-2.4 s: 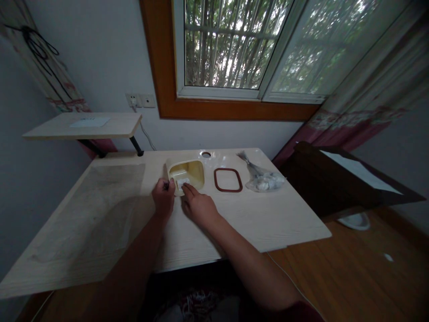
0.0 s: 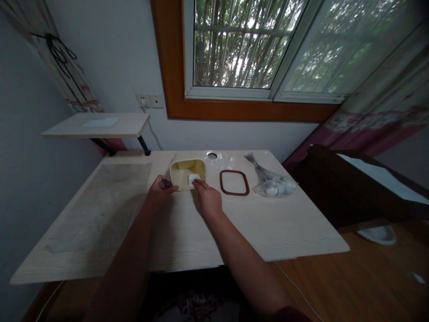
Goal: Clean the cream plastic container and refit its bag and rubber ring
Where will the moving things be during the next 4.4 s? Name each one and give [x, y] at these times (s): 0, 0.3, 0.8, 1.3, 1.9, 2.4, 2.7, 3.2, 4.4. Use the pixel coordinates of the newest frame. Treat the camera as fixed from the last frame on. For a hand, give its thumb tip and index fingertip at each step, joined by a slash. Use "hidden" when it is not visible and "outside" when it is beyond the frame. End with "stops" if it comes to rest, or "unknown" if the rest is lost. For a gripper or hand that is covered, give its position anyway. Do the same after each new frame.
folded white wipe: [194, 179] [194, 179] [194, 179] [187, 181] [186, 182] [190, 181] [186, 182] [185, 183] [195, 180]
left hand: [178, 187]/[169, 183] [178, 186]/[169, 183] [178, 186]/[169, 183] [181, 188]/[172, 186] [181, 188]/[172, 186] [182, 189]/[173, 186] [183, 189]/[174, 186] [184, 189]/[174, 185] [184, 189]/[178, 188]
right hand: [200, 191]/[193, 182] [200, 191]/[193, 182] [200, 191]/[193, 182] [189, 196]/[185, 185] [189, 198]/[186, 186] [192, 197]/[190, 185] [189, 198]/[187, 186] [188, 199]/[185, 187] [196, 196]/[194, 183]

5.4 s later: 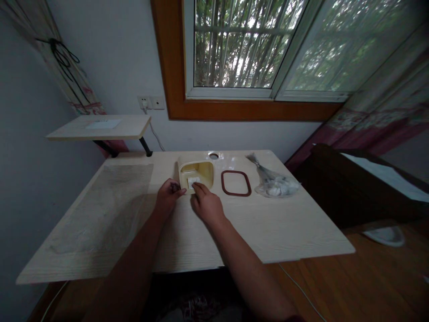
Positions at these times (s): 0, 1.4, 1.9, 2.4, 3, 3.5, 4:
folded white wipe: [193, 182] [191, 185] [187, 189] hidden hidden hidden hidden
left hand: [186, 190]/[179, 188] [185, 186]/[182, 195] [185, 187]/[183, 198] [185, 187]/[183, 199] [183, 185]/[181, 197] [182, 186]/[183, 192] [182, 186]/[185, 191]
right hand: [195, 198]/[193, 185] [193, 196]/[192, 191] [187, 184]/[190, 184] unknown

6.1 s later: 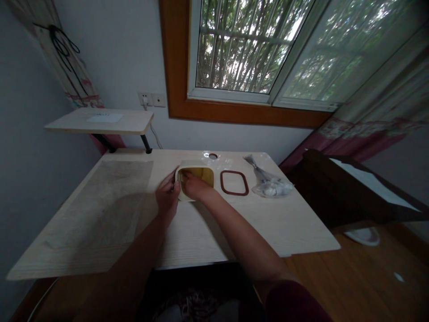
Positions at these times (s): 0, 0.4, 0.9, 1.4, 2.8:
left hand: [178, 182]/[183, 188] [179, 183]/[181, 192] [179, 184]/[182, 190] [178, 182]/[177, 195] [178, 181]/[176, 191]

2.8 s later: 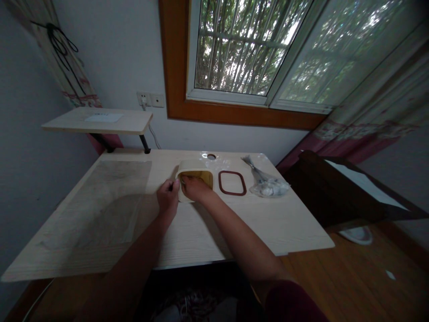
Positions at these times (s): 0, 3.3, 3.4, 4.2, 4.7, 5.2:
right hand: [183, 184]/[183, 181] [189, 186]/[192, 186] [189, 186]/[192, 186] [185, 183]/[184, 182] [189, 183]/[190, 184] [189, 184]/[191, 185]

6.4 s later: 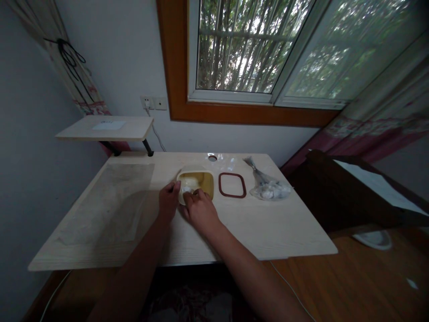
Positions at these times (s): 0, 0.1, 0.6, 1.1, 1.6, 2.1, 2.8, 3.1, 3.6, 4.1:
cream plastic container: [196, 185] [196, 185] [196, 184] [197, 183] [201, 183] [200, 184] [198, 185] [188, 181] [183, 171] [188, 173]
folded white wipe: [187, 191] [187, 190] [184, 191] hidden hidden hidden [188, 191] [188, 187] [182, 178] [185, 179]
small knife with dark handle: [175, 181] [175, 180] [175, 181] [175, 181] [180, 180] [179, 181] [177, 183] [169, 179] [164, 171] [169, 171]
left hand: [179, 182]/[179, 193] [179, 182]/[179, 193] [179, 181]/[180, 191] [180, 181]/[180, 193] [184, 178]/[183, 191] [183, 179]/[182, 192] [181, 185]/[179, 195] [172, 182]/[171, 192] [167, 172]/[168, 181] [173, 173]/[173, 180]
right hand: [182, 206]/[185, 199] [183, 205]/[186, 199] [184, 202]/[187, 200] [188, 194]/[191, 193] [196, 185]/[199, 178] [192, 191]/[194, 190] [193, 206]/[190, 201] [193, 208]/[188, 194] [186, 196]/[183, 180] [186, 193]/[186, 181]

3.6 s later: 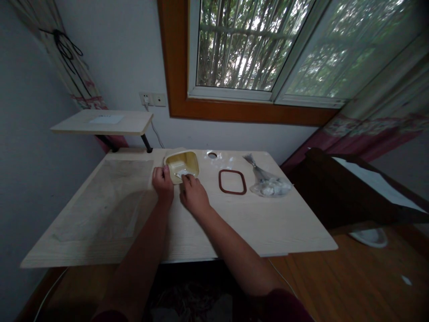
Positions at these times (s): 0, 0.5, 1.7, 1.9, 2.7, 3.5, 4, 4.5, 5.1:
cream plastic container: [182, 166] [187, 168] [187, 169] [189, 170] [187, 168] [189, 170] stops
folded white wipe: [182, 174] [184, 175] [183, 177] [191, 175] [189, 173] [181, 178] [189, 175] [193, 176] [182, 180]
small knife with dark handle: [164, 166] [169, 166] [168, 167] [170, 167] [168, 166] [171, 167] stops
left hand: [166, 168]/[167, 176] [172, 169]/[172, 176] [172, 169]/[172, 177] [173, 170]/[173, 177] [173, 169]/[172, 176] [174, 169]/[173, 176] stops

